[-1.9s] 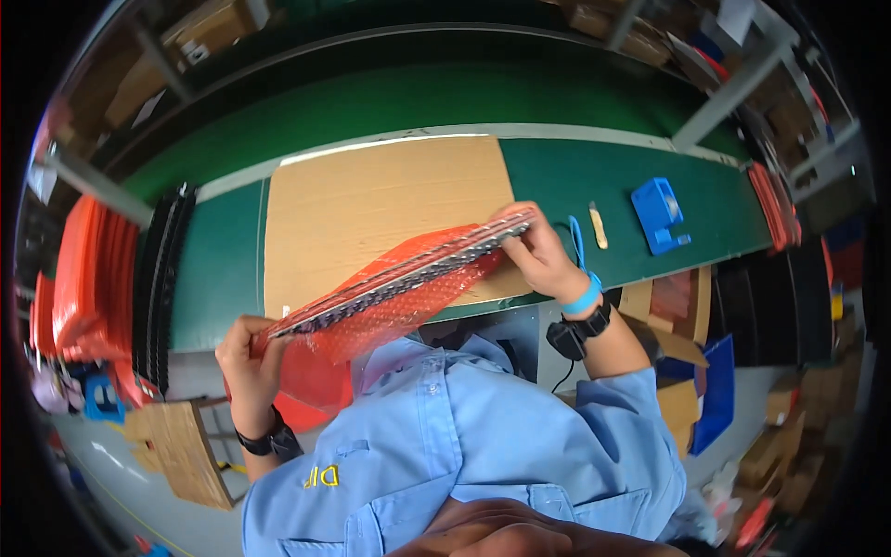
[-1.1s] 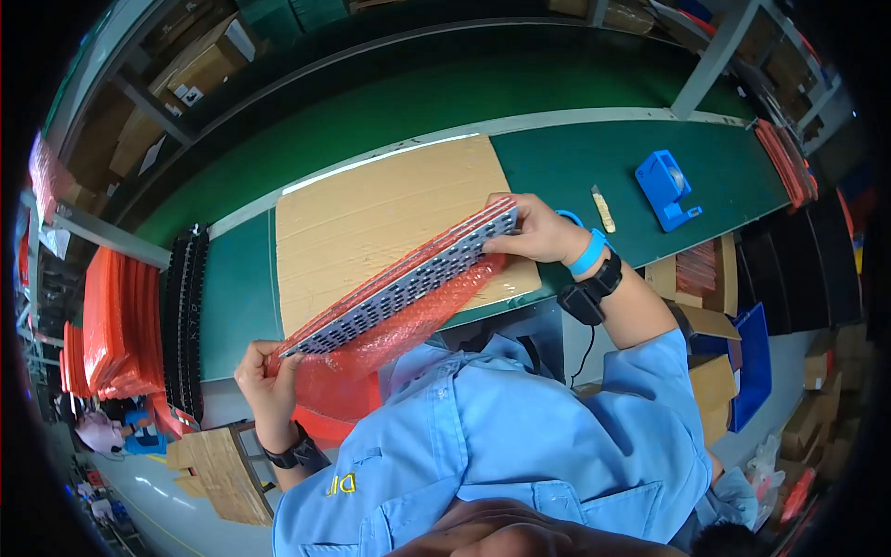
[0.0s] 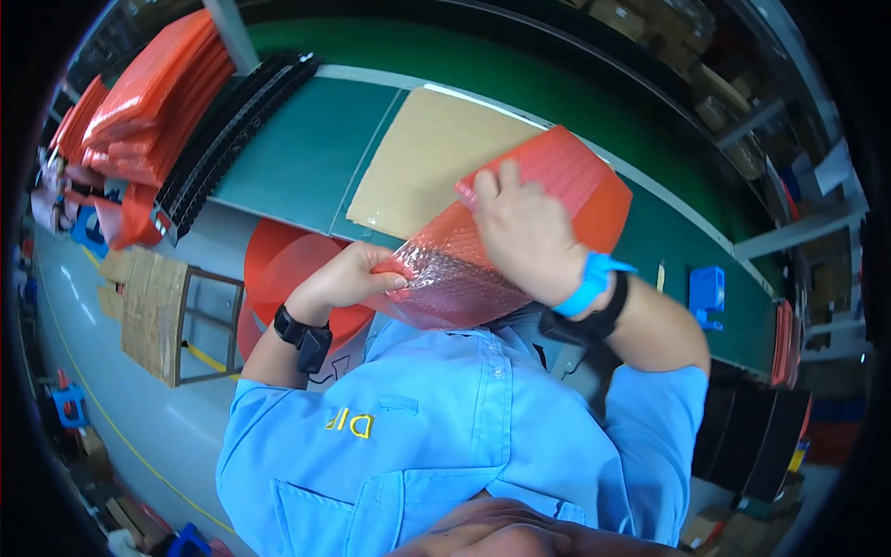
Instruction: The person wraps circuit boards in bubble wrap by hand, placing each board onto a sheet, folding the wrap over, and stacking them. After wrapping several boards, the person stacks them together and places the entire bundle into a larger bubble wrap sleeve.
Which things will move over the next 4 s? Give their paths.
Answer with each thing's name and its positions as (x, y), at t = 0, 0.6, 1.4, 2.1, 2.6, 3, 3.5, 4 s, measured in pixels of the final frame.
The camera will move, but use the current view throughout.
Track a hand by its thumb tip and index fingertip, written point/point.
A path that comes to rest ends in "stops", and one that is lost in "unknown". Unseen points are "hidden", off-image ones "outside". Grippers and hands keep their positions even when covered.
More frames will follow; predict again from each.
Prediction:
circuit boards in red bubble wrap: (550, 188) (523, 197) (529, 192) (502, 191) (507, 211) stops
left hand: (402, 281)/(410, 279) (384, 292)/(382, 280) (437, 213)/(431, 220) (406, 224)/(400, 213) (384, 270)/(398, 241) (387, 270)/(392, 245) stops
right hand: (496, 204)/(509, 185) (448, 241)/(456, 195) (450, 227)/(455, 184) (568, 164)/(587, 136) (552, 217)/(561, 205) (553, 217)/(561, 213) (549, 212)/(557, 202) (552, 211)/(558, 203)

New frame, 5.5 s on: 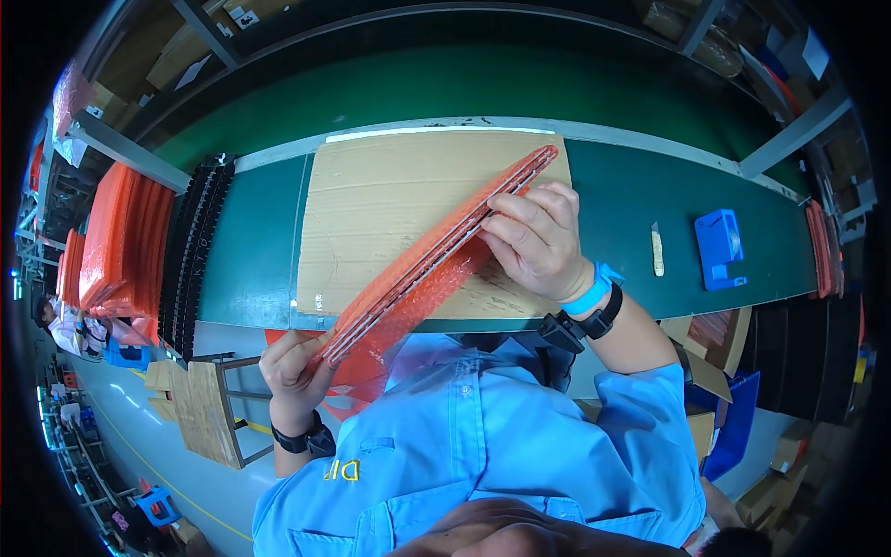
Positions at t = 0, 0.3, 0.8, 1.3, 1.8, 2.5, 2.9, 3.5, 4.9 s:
circuit boards in red bubble wrap: (429, 256) (424, 259) (429, 261) (429, 244) (404, 261) (405, 249) (410, 247) (413, 249) (437, 264)
left hand: (341, 349)/(328, 336) (338, 352)/(325, 339) (341, 352)/(337, 328) (345, 338)/(332, 318) (336, 334)/(336, 322) (339, 329)/(341, 325) (341, 338)/(342, 332) (356, 342)/(341, 326) (368, 360)/(351, 331)
right hand: (488, 233)/(488, 225) (485, 235)/(484, 227) (500, 225)/(498, 217) (423, 298)/(382, 286) (374, 316)/(335, 310) (374, 314)/(340, 306) (372, 321)/(347, 309) (367, 316)/(339, 307) (454, 291)/(445, 283)

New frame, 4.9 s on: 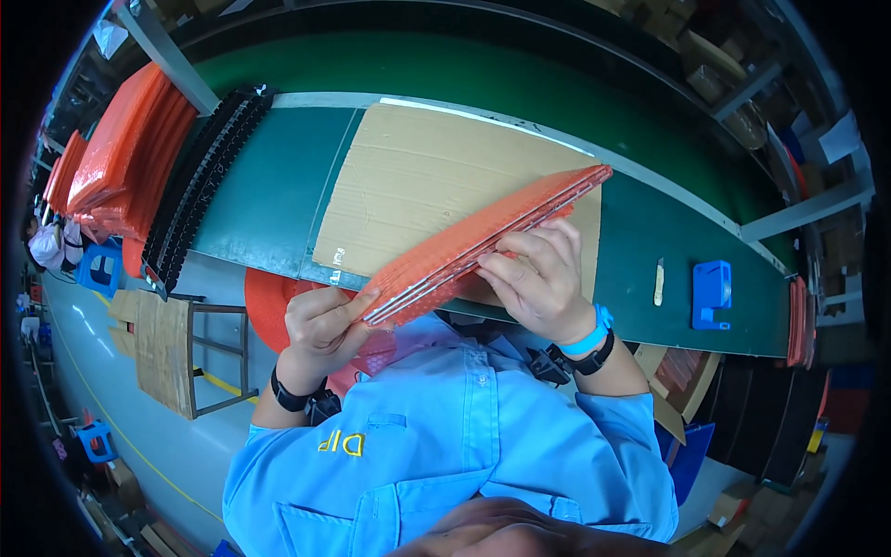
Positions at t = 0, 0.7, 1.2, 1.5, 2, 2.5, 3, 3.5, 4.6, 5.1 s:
circuit boards in red bubble wrap: (480, 244) (478, 241) (479, 241) (480, 242) (451, 229) (496, 206) (520, 185) (527, 181) (533, 182) (527, 172)
left hand: (383, 325)/(376, 291) (382, 324)/(374, 290) (388, 322)/(377, 286) (389, 323)/(377, 286) (356, 269)/(338, 266) (413, 223)/(395, 237) (425, 250)/(393, 249) (380, 256)/(356, 244) unknown
right hand: (488, 274)/(488, 263) (475, 281)/(458, 272) (465, 287)/(442, 277) (448, 303)/(424, 295) (539, 164)/(541, 128) (528, 135)/(539, 102) (467, 251)/(462, 207) (470, 247)/(463, 206) (455, 256)/(453, 210) (447, 251)/(451, 214)

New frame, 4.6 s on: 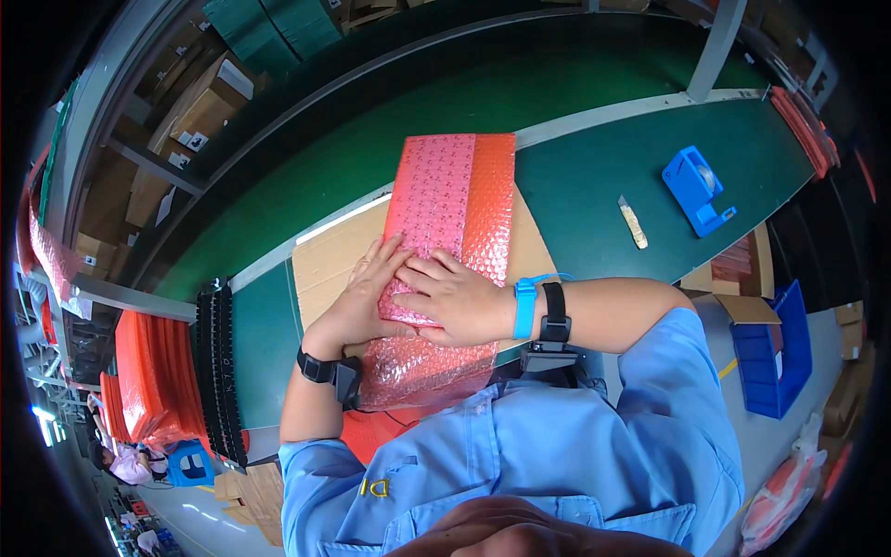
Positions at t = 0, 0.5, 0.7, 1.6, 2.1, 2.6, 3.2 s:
circuit boards in red bubble wrap: (445, 223) (435, 218) (436, 217) (447, 219) (436, 220) (429, 221) (427, 225)

